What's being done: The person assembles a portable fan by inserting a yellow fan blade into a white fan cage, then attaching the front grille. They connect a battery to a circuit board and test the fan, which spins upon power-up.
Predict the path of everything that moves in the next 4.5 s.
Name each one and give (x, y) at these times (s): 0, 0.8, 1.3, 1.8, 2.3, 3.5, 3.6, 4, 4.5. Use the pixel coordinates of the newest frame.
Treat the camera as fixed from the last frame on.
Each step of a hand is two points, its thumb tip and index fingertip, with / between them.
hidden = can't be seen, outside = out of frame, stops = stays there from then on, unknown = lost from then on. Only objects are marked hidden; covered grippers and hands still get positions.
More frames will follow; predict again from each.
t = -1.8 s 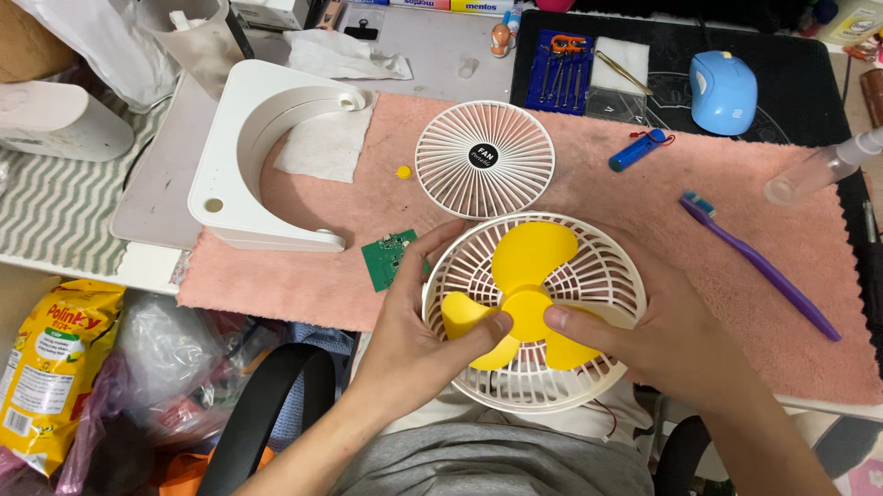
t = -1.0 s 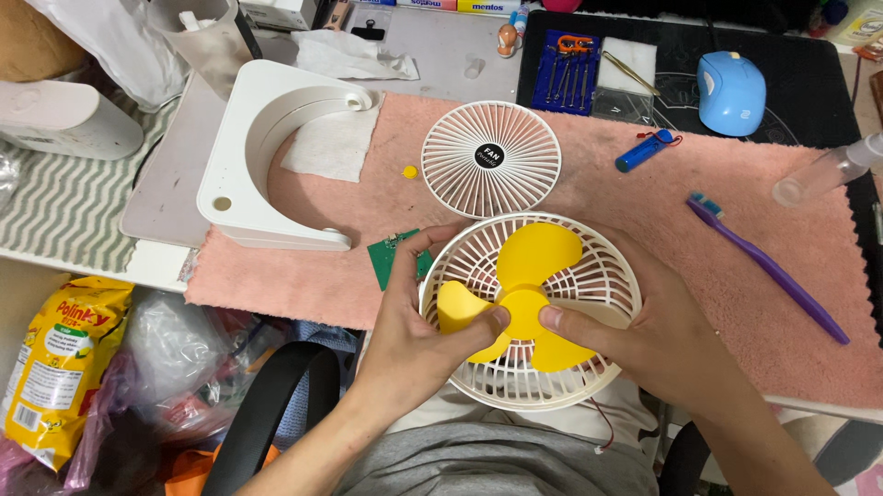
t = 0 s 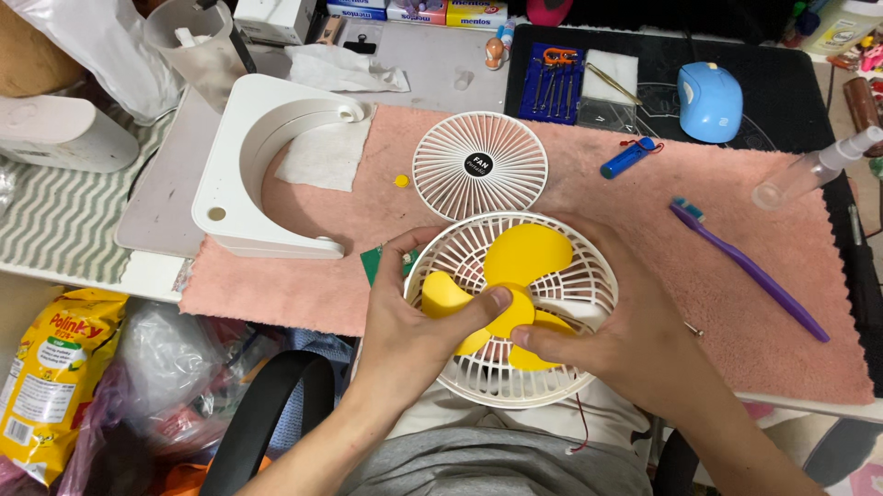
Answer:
white fan cage with yellow blade: (512, 309) (510, 266) (504, 252) (504, 253) (505, 254) (536, 270) (524, 254) (498, 236) (477, 232)
left hand: (503, 291)/(447, 238) (403, 242)/(403, 240) (391, 243)/(422, 215) (392, 242)/(425, 213) (394, 243)/(423, 218) (458, 215)/(476, 198) (436, 219)/(467, 205) (412, 215)/(427, 186) (398, 174)/(410, 157)
right hand: (516, 336)/(549, 221) (567, 333)/(571, 246) (586, 309)/(588, 313) (580, 315)/(591, 312) (579, 315)/(592, 312) (639, 260)/(607, 229) (656, 248)/(613, 222) (620, 299)/(597, 265) (637, 360)/(655, 395)

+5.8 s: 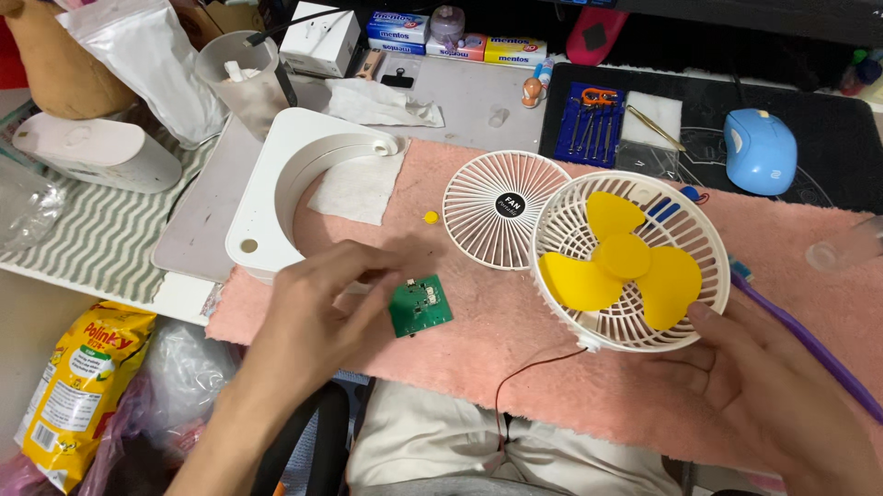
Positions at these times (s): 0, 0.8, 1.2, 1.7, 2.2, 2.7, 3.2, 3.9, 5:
white fan cage with yellow blade: (629, 262) (613, 263) (613, 263) (613, 263) (613, 263) (613, 263) (613, 263) (613, 263) (592, 322)
round white front grille with black label: (508, 207) (508, 207) (508, 207) (508, 207) (508, 207) (508, 207) (508, 207) (505, 213) (494, 188)
left hand: (397, 282)/(407, 267) (284, 208)/(253, 185) (289, 212)/(254, 166) (284, 220)/(257, 179) (297, 211)/(265, 181) (294, 208)/(265, 182) (343, 248)/(330, 202) (479, 305)/(516, 152) (472, 267)/(511, 106)
right hand: (674, 296)/(647, 258) (703, 341)/(705, 268) (668, 385)/(644, 345) (617, 403)/(596, 369) (613, 407)/(590, 372) (610, 417)/(588, 377) (594, 404)/(577, 363) (709, 261)/(714, 223) (609, 234)/(591, 234)

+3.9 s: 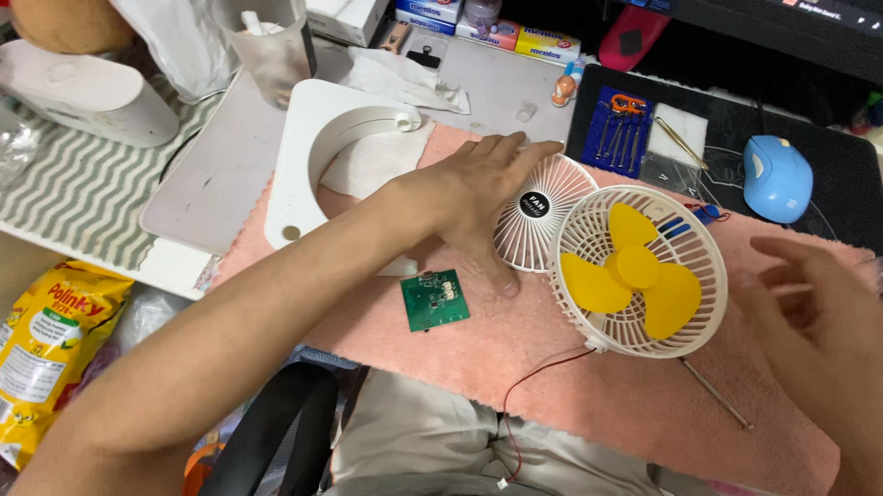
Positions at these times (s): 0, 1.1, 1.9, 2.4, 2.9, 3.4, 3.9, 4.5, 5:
white fan cage with yellow blade: (639, 271) (624, 329) (641, 314) (644, 320) (651, 317) (630, 313) (630, 313) (634, 288) (626, 286)
round white front grille with black label: (535, 208) (532, 181) (620, 285) (623, 306) (624, 307) (627, 306) (615, 305) (627, 289) (619, 287)
left hand: (504, 300)/(559, 147) (504, 260)/(564, 98) (599, 410)/(655, 167) (609, 422)/(646, 211) (617, 424)/(640, 214) (559, 400)/(579, 200) (571, 412)/(522, 206) (546, 316)/(507, 207) (547, 315)/(525, 222)
right hand: (744, 279)/(751, 242) (654, 241)/(630, 239) (778, 251)/(713, 236) (722, 293)/(689, 256) (713, 294)/(683, 255) (726, 320)/(696, 323) (709, 307)/(729, 365) (733, 324)/(708, 270) (718, 322)/(712, 257)

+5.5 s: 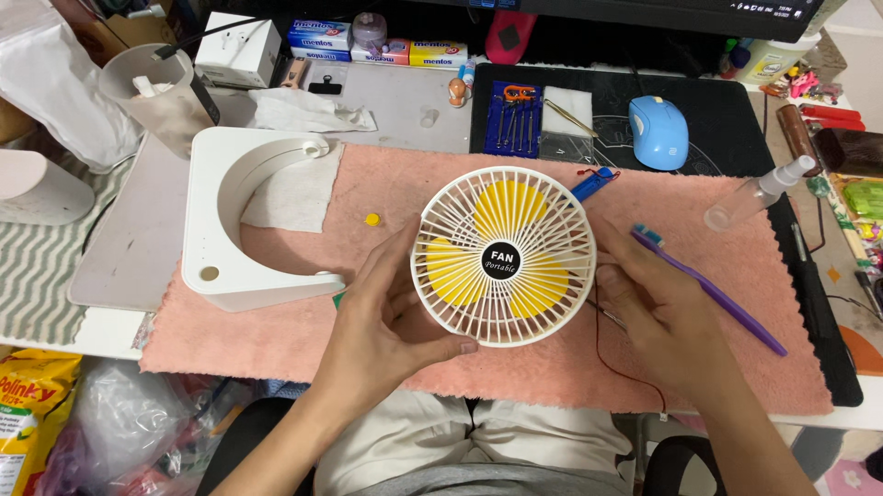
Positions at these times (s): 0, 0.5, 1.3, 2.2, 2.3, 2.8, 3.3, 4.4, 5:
white fan cage with yellow blade: (504, 256) (504, 258) (508, 261) (508, 263) (508, 263) (519, 250) (529, 256) (555, 286) (531, 305)
round white front grille with black label: (501, 259) (506, 263) (507, 264) (508, 269) (507, 270) (515, 284) (525, 299) (550, 312) (525, 324)
left hand: (473, 346)/(418, 220) (480, 350)/(425, 226) (480, 359)/(424, 234) (426, 268)/(448, 245) (428, 268)/(451, 246) (438, 289)/(439, 231) (435, 297)/(434, 238) (465, 304)/(477, 256) (455, 248)/(474, 274)
right hand: (603, 272)/(585, 215) (600, 274)/(575, 216) (595, 280)/(582, 216) (593, 281)/(577, 221) (590, 281)/(569, 228) (598, 277)/(589, 213) (635, 293)/(619, 226) (633, 255)/(596, 216) (605, 259)/(563, 230)

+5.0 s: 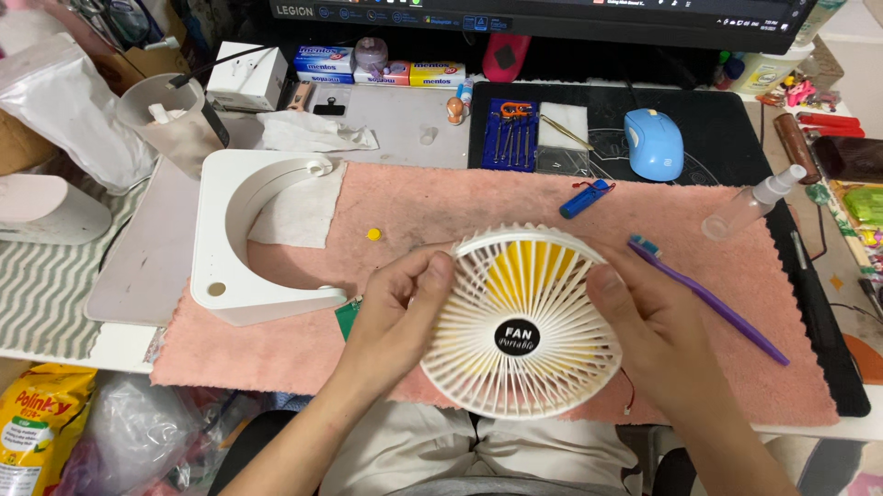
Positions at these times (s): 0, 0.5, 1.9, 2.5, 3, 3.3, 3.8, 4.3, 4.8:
white fan cage with yellow blade: (521, 316) (514, 331) (523, 326) (523, 295) (498, 268) (499, 269) (509, 238) (538, 307) (552, 357)
round white front grille with black label: (517, 335) (513, 348) (522, 342) (523, 299) (496, 260) (496, 262) (513, 236) (538, 347) (553, 386)
left hand: (447, 261)/(468, 286) (454, 267)/(476, 266) (459, 258)/(470, 301) (471, 290)/(483, 279) (477, 317)/(475, 242) (478, 324)/(482, 258) (465, 277)/(475, 249) (500, 329)/(492, 248) (554, 389)/(538, 311)
right hand: (594, 270)/(555, 242) (588, 279)/(549, 263) (588, 267)/(547, 253) (622, 270)/(570, 258) (566, 299)/(542, 282) (564, 300)/(541, 260) (543, 319)/(534, 273) (561, 334)/(582, 253) (563, 389)/(562, 306)

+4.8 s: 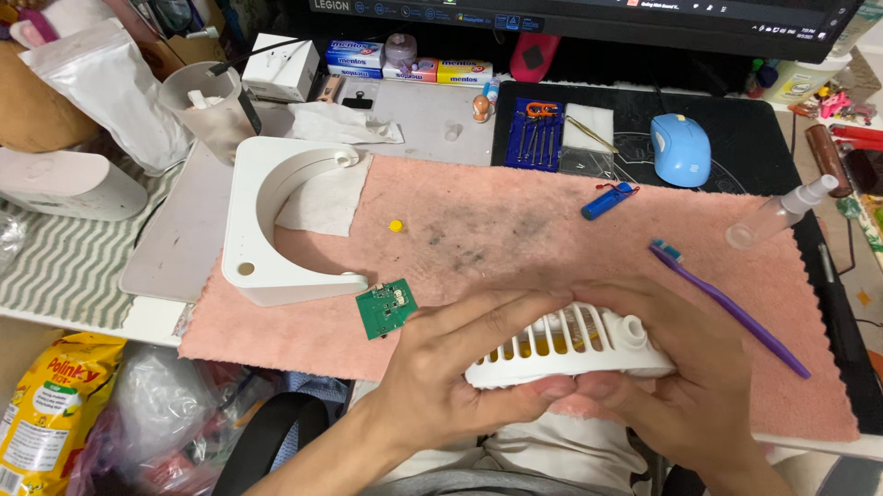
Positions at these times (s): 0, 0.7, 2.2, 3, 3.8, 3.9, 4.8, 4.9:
white fan cage with yellow blade: (568, 347) (542, 295) (539, 320) (554, 312) (541, 355) (527, 334) (539, 210) (519, 217)
round white front grille with black label: (568, 375) (535, 327) (538, 337) (562, 348) (541, 362) (529, 334) (531, 207) (513, 219)
left hand: (570, 377)/(558, 300) (520, 252)/(541, 214) (475, 241)/(523, 230) (544, 334)/(553, 255) (503, 282)/(526, 256) (475, 245)/(501, 238) (502, 311)/(514, 277) (529, 322)/(533, 261)
right hand: (578, 379)/(580, 300) (564, 256)/(560, 229) (569, 255)/(552, 241) (576, 307)/(556, 242) (595, 246)/(561, 227) (614, 233)/(578, 212) (644, 204)/(609, 183) (598, 242)/(592, 190)

